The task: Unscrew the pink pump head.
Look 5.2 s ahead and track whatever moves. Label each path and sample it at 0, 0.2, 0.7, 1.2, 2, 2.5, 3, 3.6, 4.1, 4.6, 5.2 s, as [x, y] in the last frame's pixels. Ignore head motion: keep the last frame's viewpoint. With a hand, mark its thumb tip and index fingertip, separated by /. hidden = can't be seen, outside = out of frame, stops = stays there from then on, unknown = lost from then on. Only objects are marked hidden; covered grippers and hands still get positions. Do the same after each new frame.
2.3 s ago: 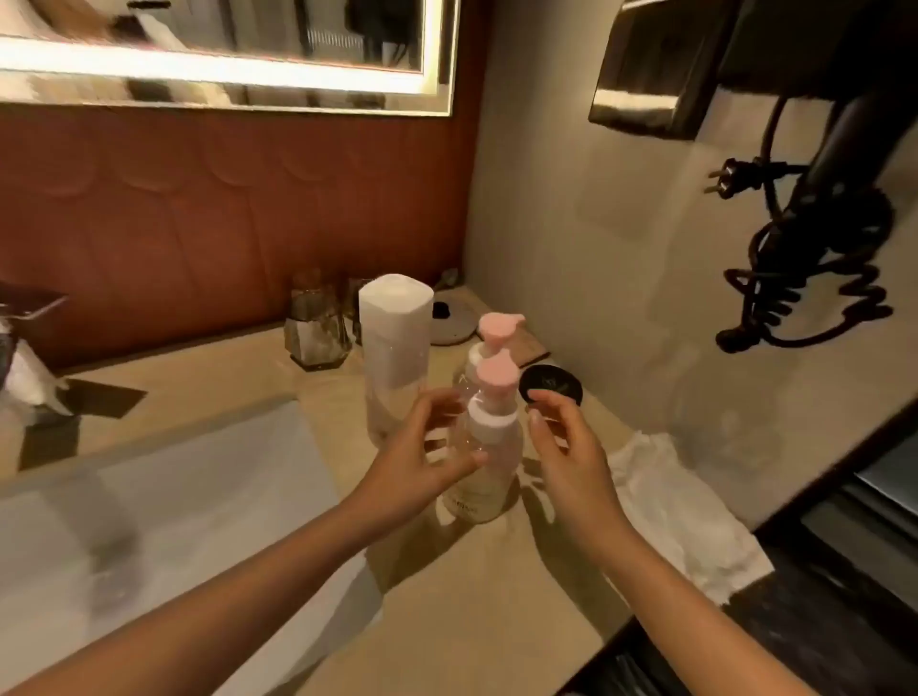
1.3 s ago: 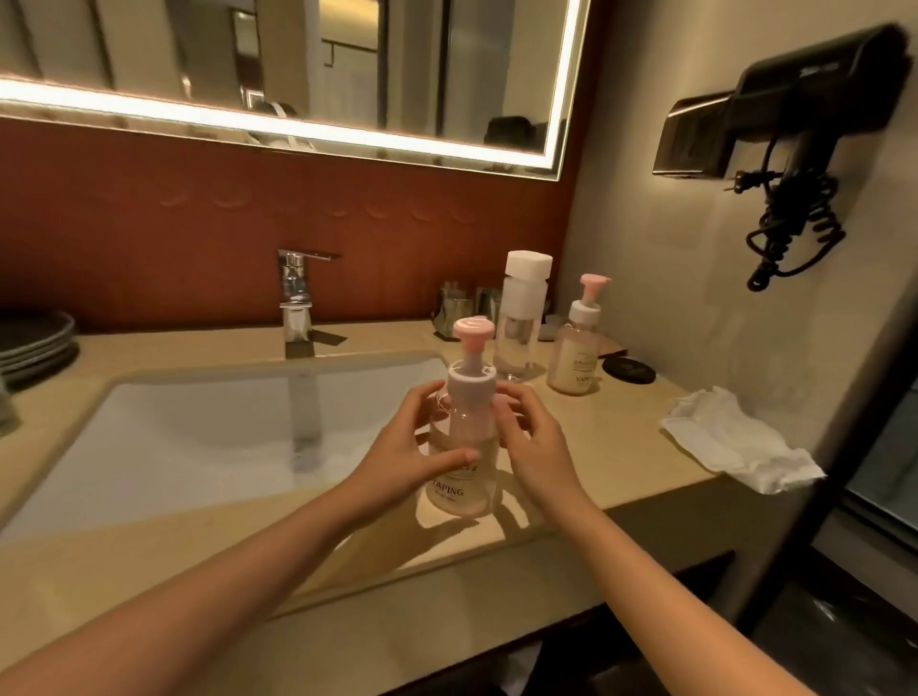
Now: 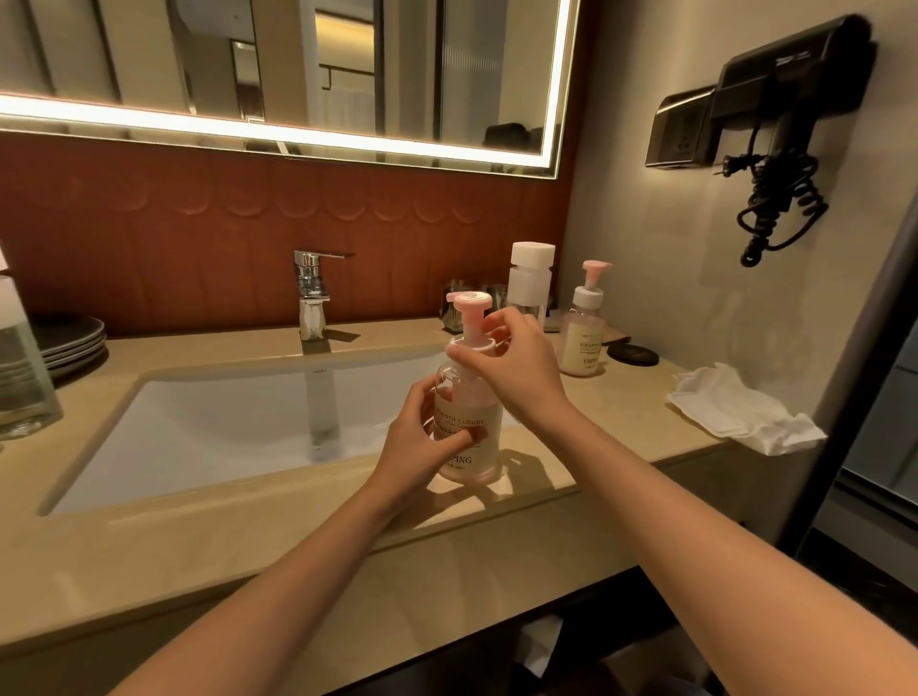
right hand: [447, 339]/[476, 321] [468, 339]/[479, 307] [456, 344]/[467, 325] [457, 334]/[478, 317] [460, 336]/[475, 332] [457, 341]/[474, 330] [461, 338]/[474, 329] [445, 336]/[480, 312] [440, 335]/[485, 310] [443, 341]/[491, 316] [444, 349]/[502, 308]

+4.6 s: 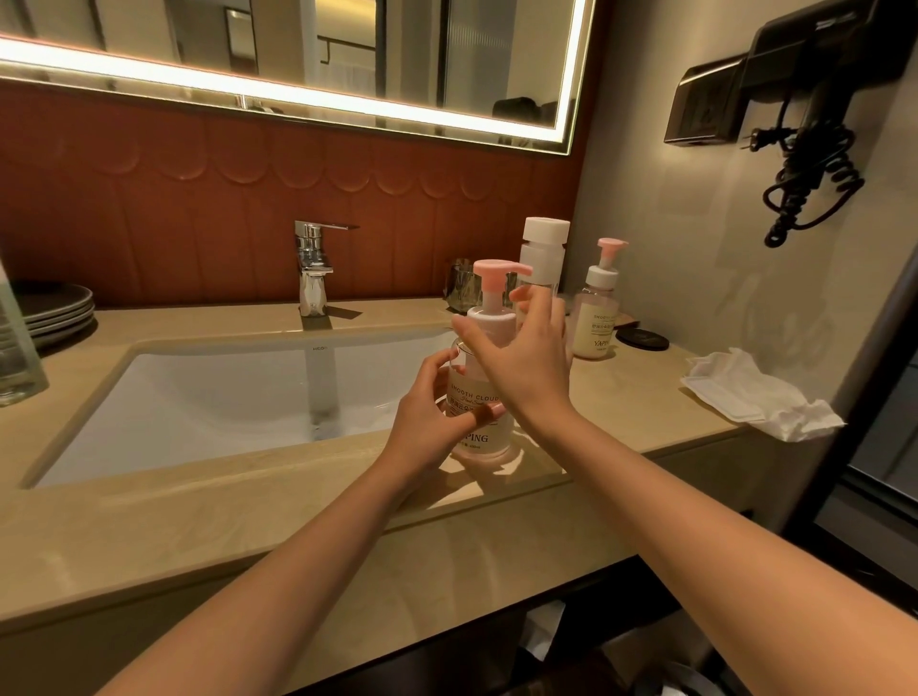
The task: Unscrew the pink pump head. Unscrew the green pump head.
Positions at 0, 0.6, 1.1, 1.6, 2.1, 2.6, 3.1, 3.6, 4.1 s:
clear pink bottle: [480, 405] [482, 404] [480, 403] [490, 398] [559, 376] [571, 340] [545, 326] stops
pink pump head with white collar: [492, 296] [492, 296] [494, 296] [562, 234] [703, 290] [655, 347] [632, 359] stops
clear pink bottle: [592, 323] [592, 323] [592, 323] [592, 323] [592, 323] [592, 323] [592, 323] [585, 327] [590, 353]
left hand: [501, 406]/[461, 347] [498, 408]/[462, 347] [498, 407]/[464, 348] [508, 411]/[468, 347] [565, 395]/[536, 336] [578, 354]/[549, 309] [551, 340]/[521, 301] [530, 346]/[504, 311] [546, 366]/[521, 328]
right hand: [459, 312]/[509, 289] [461, 321]/[521, 280] [457, 324]/[502, 288] [517, 251]/[537, 248] [674, 290]/[673, 310] [629, 355]/[646, 364] [608, 297]/[633, 284] [584, 281]/[598, 269] [586, 299]/[602, 285]

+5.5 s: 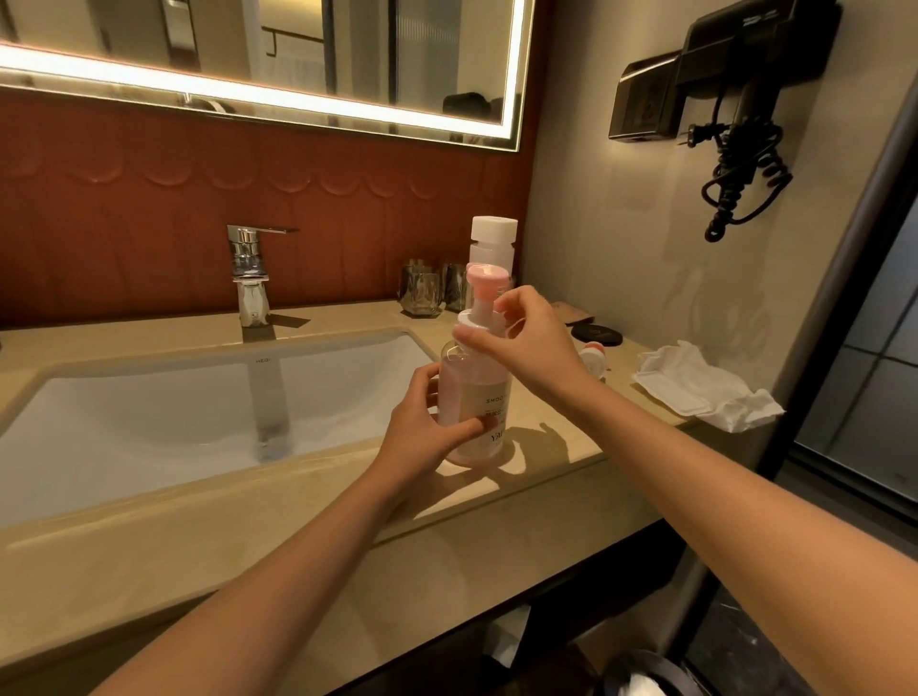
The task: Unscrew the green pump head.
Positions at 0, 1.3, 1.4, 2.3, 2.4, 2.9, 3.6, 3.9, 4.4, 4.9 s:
right hand: [454, 318]/[489, 301] [463, 314]/[488, 284] [458, 314]/[491, 286] [457, 306]/[493, 293] [458, 311]/[489, 300] [458, 319]/[478, 302] [458, 312]/[488, 288] [470, 317]/[480, 303] [473, 315]/[479, 294] [469, 317]/[489, 277]

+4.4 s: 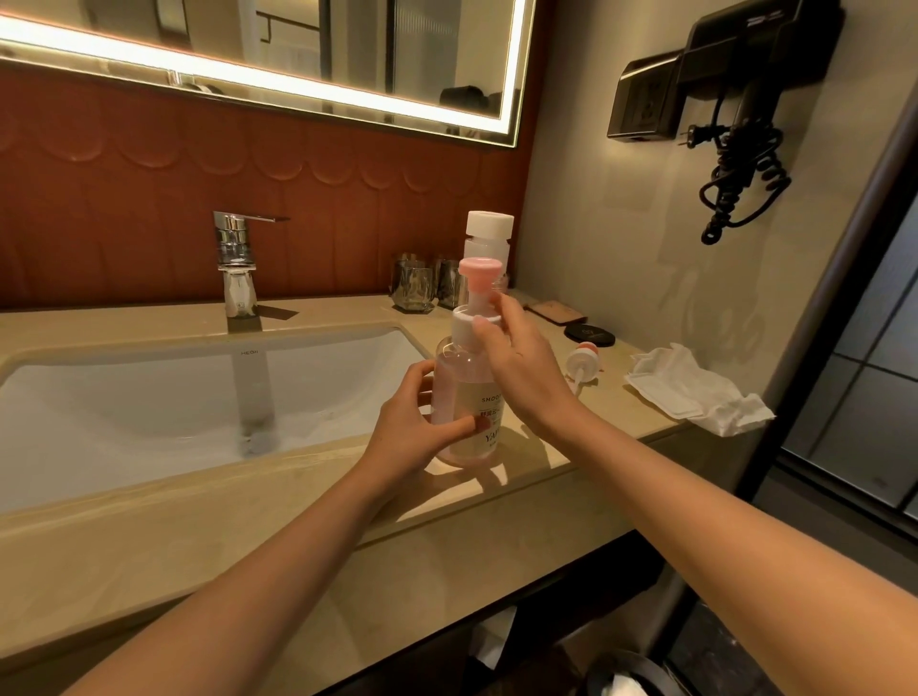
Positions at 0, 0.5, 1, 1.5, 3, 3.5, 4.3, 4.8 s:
clear pink bottle: [468, 403] [467, 403] [468, 402] [469, 402] [505, 352] [508, 335] [506, 362] [506, 362]
pink pump head with white collar: [479, 296] [483, 297] [485, 297] [487, 297] [584, 318] [560, 347] [580, 359] hidden
left hand: [485, 412]/[449, 358] [492, 413]/[452, 357] [490, 414]/[452, 359] [484, 415]/[451, 358] [514, 379]/[479, 330] [513, 367]/[475, 316] [372, 358]/[311, 298] outside
right hand: [468, 311]/[475, 289] [464, 313]/[485, 273] [445, 315]/[494, 270] [450, 315]/[495, 284] [557, 327]/[569, 330] [541, 351]/[564, 345] [445, 293]/[444, 297] outside

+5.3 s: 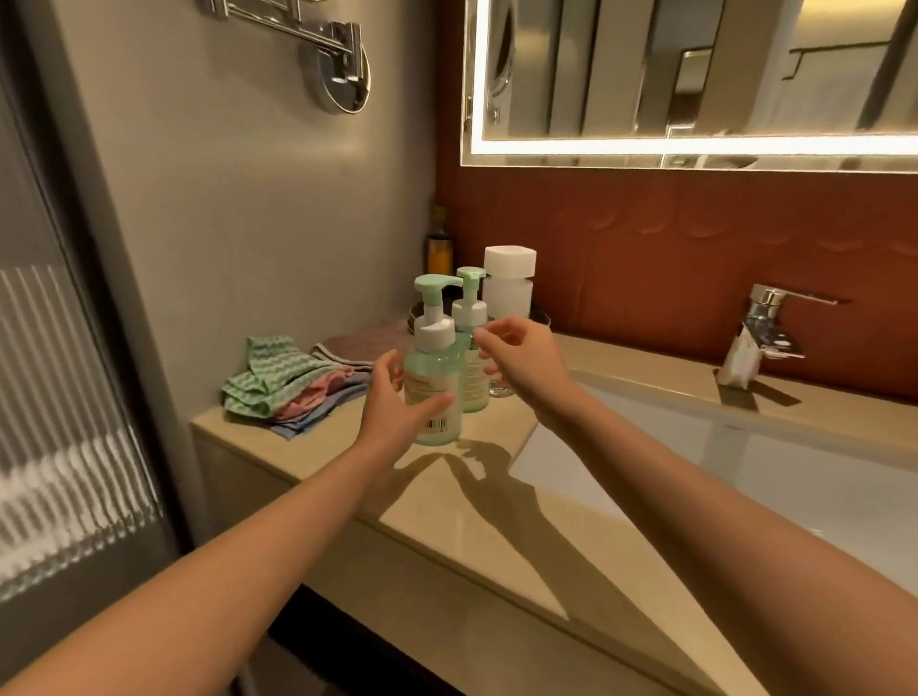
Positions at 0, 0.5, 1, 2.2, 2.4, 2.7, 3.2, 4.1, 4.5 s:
clear green bottle: [433, 393] [456, 407] [459, 420] stops
green pump head with white collar: [433, 310] [456, 316] [463, 323] stops
left hand: [452, 395]/[401, 349] [476, 407]/[440, 366] [482, 427]/[441, 380] [483, 427]/[441, 385] [483, 426]/[442, 382] [484, 425]/[440, 381] stops
right hand: [473, 326]/[475, 332] [451, 322]/[468, 311] [449, 345]/[452, 327] [435, 342]/[465, 310] [441, 341]/[456, 309] [439, 345]/[461, 313] [442, 349]/[462, 305] [443, 360]/[456, 306] [436, 352]/[458, 309]

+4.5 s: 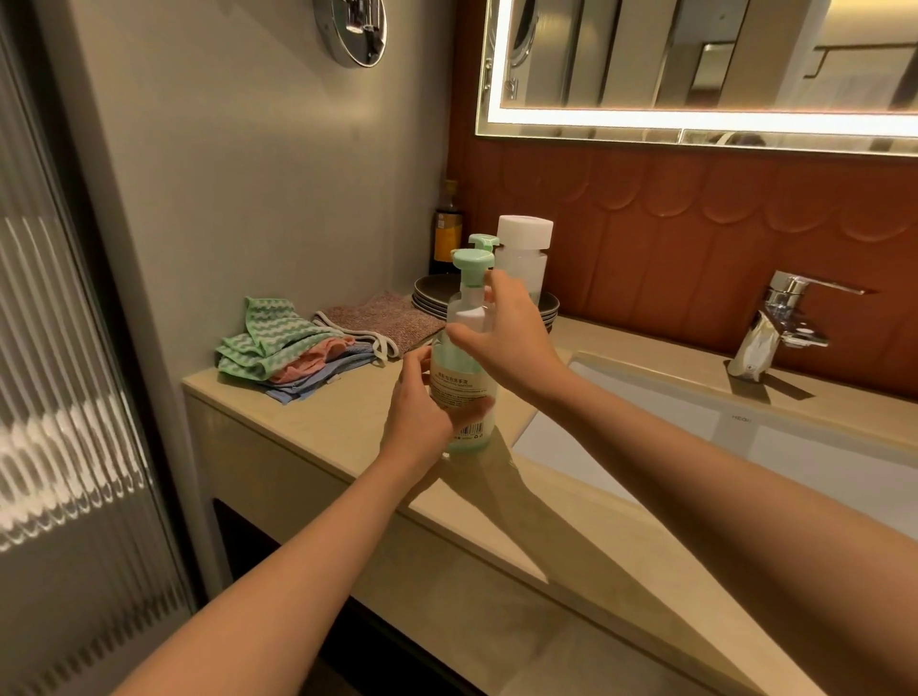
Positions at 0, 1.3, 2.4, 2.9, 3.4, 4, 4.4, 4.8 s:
clear green bottle: [465, 392] [464, 394] [463, 386] [426, 376] [368, 366] [365, 354] stops
green pump head with white collar: [472, 287] [473, 286] [503, 234] [597, 229] [427, 365] [422, 356] stops
green bottle with pump: [485, 243] [485, 243] [485, 243] [485, 243] [485, 243] [485, 243] [477, 330] [479, 341]
left hand: [489, 396]/[441, 348] [490, 395]/[442, 348] [489, 401]/[443, 350] [448, 388]/[412, 337] [387, 375]/[346, 324] [454, 344]/[420, 296] [497, 336]/[446, 290] [508, 319]/[464, 286]
right hand: [445, 317]/[470, 274] [443, 314]/[478, 276] [463, 253]/[487, 238] [560, 232]/[568, 249] [403, 367]/[426, 385] [491, 315]/[491, 335] [531, 313]/[531, 335] [545, 323]/[539, 337]

